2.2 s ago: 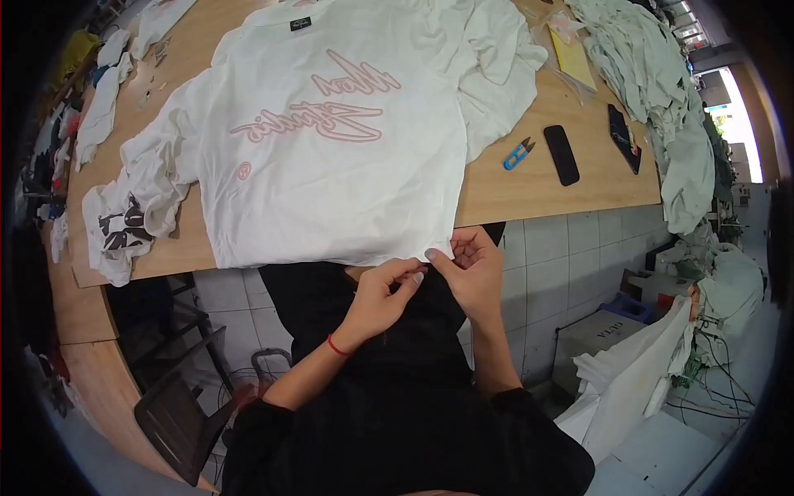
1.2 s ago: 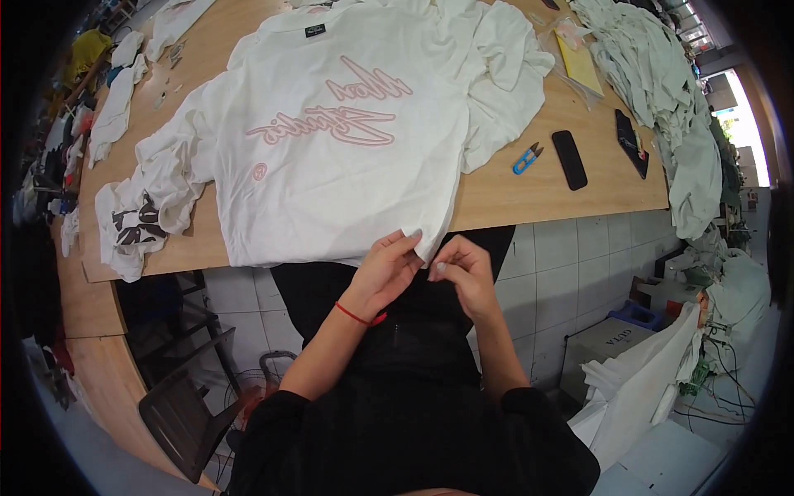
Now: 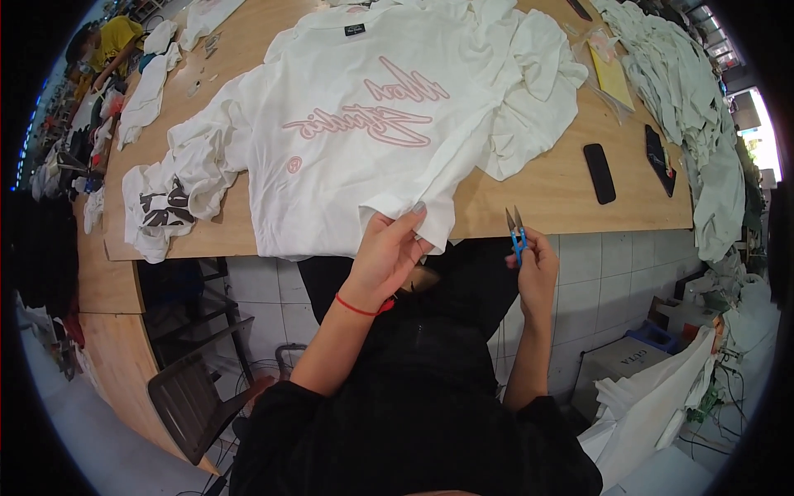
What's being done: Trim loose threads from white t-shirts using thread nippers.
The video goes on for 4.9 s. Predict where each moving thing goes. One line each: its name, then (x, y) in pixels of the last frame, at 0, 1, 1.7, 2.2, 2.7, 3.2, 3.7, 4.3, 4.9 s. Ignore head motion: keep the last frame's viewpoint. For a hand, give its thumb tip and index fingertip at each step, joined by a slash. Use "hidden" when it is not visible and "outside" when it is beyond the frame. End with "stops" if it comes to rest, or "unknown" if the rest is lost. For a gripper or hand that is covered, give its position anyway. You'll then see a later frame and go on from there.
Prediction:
white t-shirt with pink lettering: (370, 144) (381, 142) (382, 143) (384, 144) (383, 144) (384, 143) (382, 144) (350, 140) (343, 144)
blue thread nippers: (517, 238) (461, 274) (465, 287) (466, 282) (466, 281) (470, 276) (469, 278) (451, 274) (461, 285)
left hand: (421, 209)/(431, 198) (432, 255)/(411, 196) (431, 256)/(407, 193) (432, 255)/(406, 192) (431, 251)/(406, 193) (433, 251)/(404, 195) (433, 256)/(404, 197) (429, 260)/(401, 199) (450, 249)/(435, 199)
right hand: (522, 247)/(521, 230) (442, 281)/(442, 271) (442, 279)/(436, 283) (442, 277)/(434, 281) (441, 277)/(435, 281) (445, 274)/(440, 278) (441, 274)/(449, 275) (444, 258)/(445, 258) (485, 239)/(460, 254)

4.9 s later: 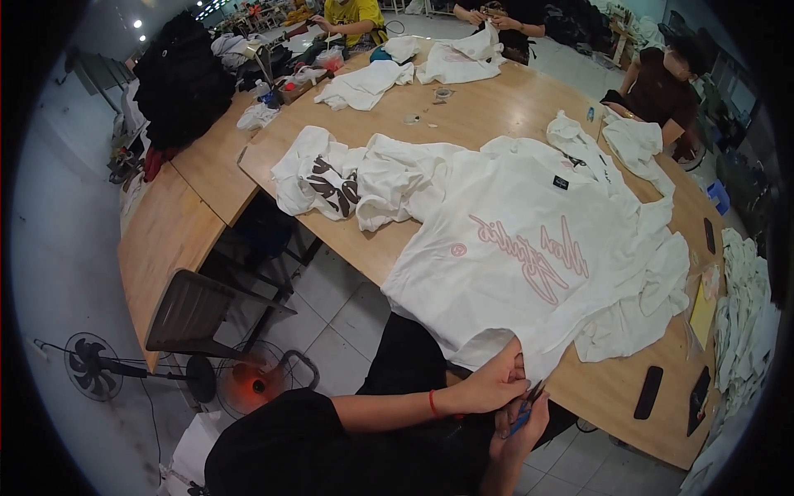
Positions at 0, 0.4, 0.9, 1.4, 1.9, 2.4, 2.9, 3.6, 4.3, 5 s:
blue thread nippers: (524, 413) (519, 408) (545, 414) (533, 416) (515, 412) (515, 412) (517, 412) (522, 411) (519, 415) (550, 416)
left hand: (526, 387)/(540, 347) (527, 386)/(541, 348) (526, 389)/(535, 342) (524, 378)/(526, 331) (522, 377)/(524, 331) (522, 380)/(525, 333) (523, 380)/(524, 335) (523, 380)/(526, 337) (527, 385)/(532, 346) (511, 411)/(528, 376)
right hand: (550, 394)/(527, 394) (545, 394)/(524, 394) (540, 399)/(542, 396) (538, 407)/(524, 406) (518, 401)/(507, 399) (519, 401)/(507, 400) (518, 400)/(506, 401) (524, 397)/(512, 402) (533, 397)/(523, 401) (555, 404)/(554, 404)

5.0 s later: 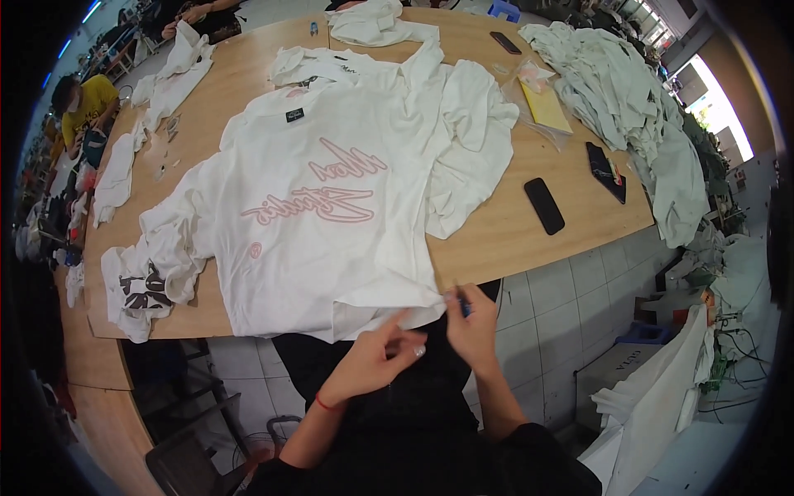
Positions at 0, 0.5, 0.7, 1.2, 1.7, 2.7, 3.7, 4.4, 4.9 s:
blue thread nippers: (463, 304) (500, 288) (490, 279) (488, 214) stops
white tissue: hidden hidden hidden hidden hidden (574, 87) (464, 416) (442, 484) (543, 440)
left hand: (409, 340)/(397, 298) (202, 407)/outside (218, 387)/(438, 389) (425, 311)/(413, 259) (487, 265)/(475, 203) (495, 250)/(472, 197) (362, 304)/(328, 273) (212, 343)/(185, 344) (217, 341)/(188, 340)
right hand: (451, 296)/(451, 295) (486, 281)/(486, 284) (479, 284)/(482, 274) (505, 230)/(514, 208) (547, 145)/(556, 132) (584, 85)/(585, 79) (620, 249)/(701, 326) unknown

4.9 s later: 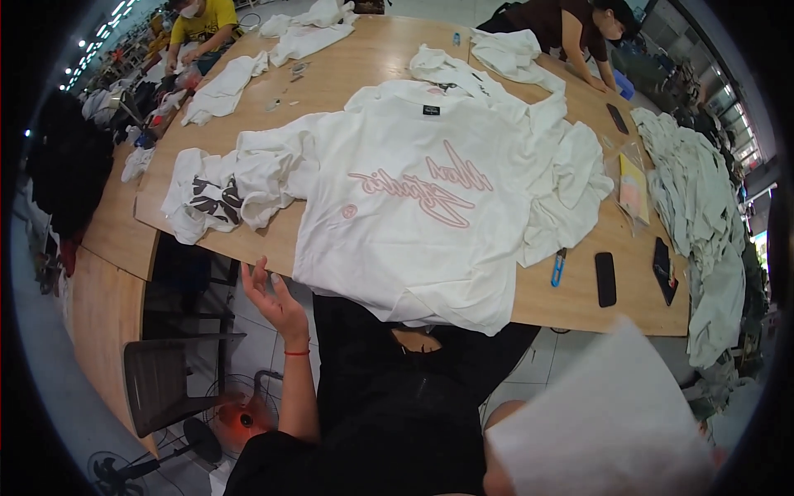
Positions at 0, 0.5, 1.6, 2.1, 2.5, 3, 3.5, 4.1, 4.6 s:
white tissue: (602, 422) (589, 451) (520, 329) (502, 325) (506, 324) (466, 307) (553, 397) (528, 398) (474, 423)
left hand: (275, 278)/(245, 264) (275, 280)/(244, 264) (480, 319)/(504, 317) (444, 313)/(472, 314) (440, 307)/(472, 308) (444, 304)/(481, 269) outside/(256, 436) outside/(240, 447) (355, 413)/(435, 400)

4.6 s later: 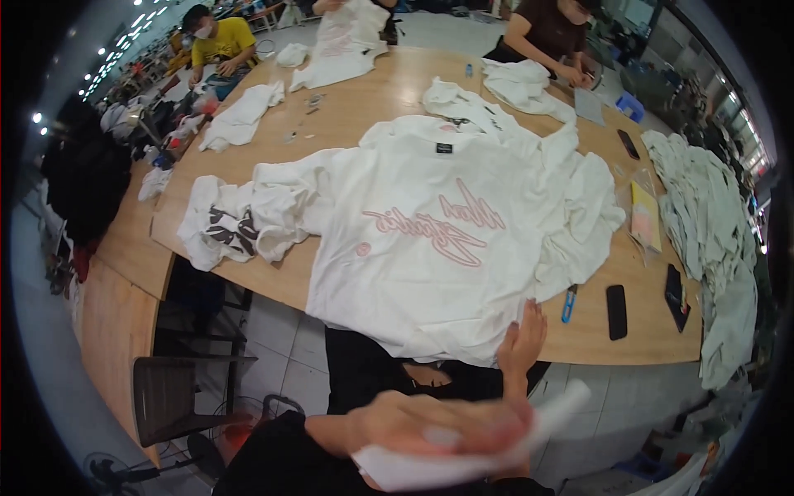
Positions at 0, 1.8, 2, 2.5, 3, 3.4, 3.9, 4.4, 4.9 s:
white tissue: (459, 461) (421, 453) hidden hidden hidden (428, 463) (444, 454) (372, 428) (405, 450)
black face mask: hidden hidden hidden hidden hidden (586, 126) (586, 126) (580, 199) (530, 315)
left hand: (354, 445)/(422, 440) (271, 427)/(182, 468) (294, 461)/outside (332, 473)/outside unknown

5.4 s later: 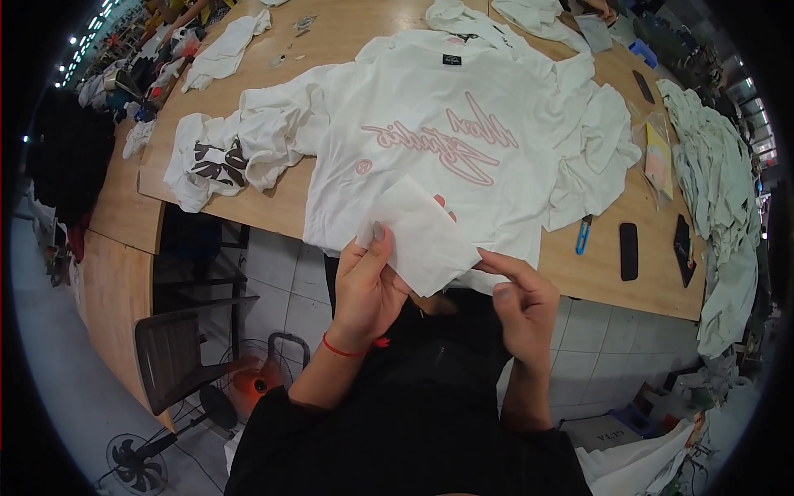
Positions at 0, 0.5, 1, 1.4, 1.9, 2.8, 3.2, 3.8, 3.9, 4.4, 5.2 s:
white tissue: (422, 238) (444, 448) (508, 469) (541, 470) (450, 462) (464, 286) (468, 288) (473, 287) (478, 296) (487, 453) (523, 437)
black face mask: hidden hidden hidden hidden hidden (520, 344) (526, 339) (517, 349) (518, 351) (533, 394) (520, 408)
left hand: (384, 222)/(417, 198) (373, 428)/(381, 417) outside outside (402, 405)/(445, 343) (428, 269)/(437, 241) (432, 269)/(443, 243) (435, 277)/(451, 246) (439, 294)/(458, 266) (404, 485)/(431, 453) outside
right hand: (499, 282)/(490, 256) (543, 416)/(535, 395) outside (613, 484)/(615, 476) (522, 438)/(529, 373) (516, 289)/(513, 253) (520, 286)/(517, 251) (511, 292)/(516, 253) (513, 299)/(515, 264) (556, 474)/(542, 455) (599, 494)/(650, 437)

